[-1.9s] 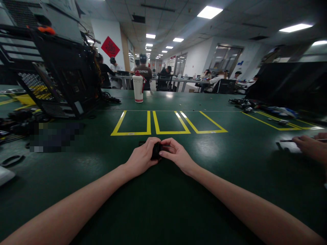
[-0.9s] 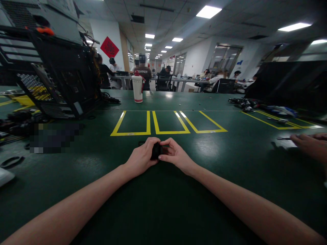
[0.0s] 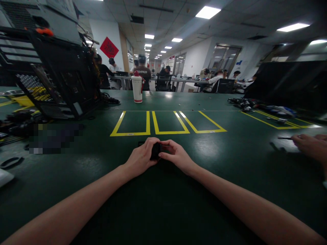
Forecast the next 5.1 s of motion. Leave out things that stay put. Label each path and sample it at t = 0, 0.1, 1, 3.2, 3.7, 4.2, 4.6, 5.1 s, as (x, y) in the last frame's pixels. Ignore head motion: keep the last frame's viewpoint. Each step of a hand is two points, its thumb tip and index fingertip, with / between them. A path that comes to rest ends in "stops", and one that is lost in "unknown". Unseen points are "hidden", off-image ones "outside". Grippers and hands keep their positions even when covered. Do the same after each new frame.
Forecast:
small black device: (155, 150) (155, 150) (156, 150) hidden hidden hidden (156, 142) (153, 152)
right hand: (161, 156)/(161, 144) (161, 158)/(161, 145) (162, 156)/(162, 145) outside/(166, 196) (222, 191)/(216, 184) (197, 175)/(191, 171) (159, 143)/(158, 137) (160, 158)/(159, 146)

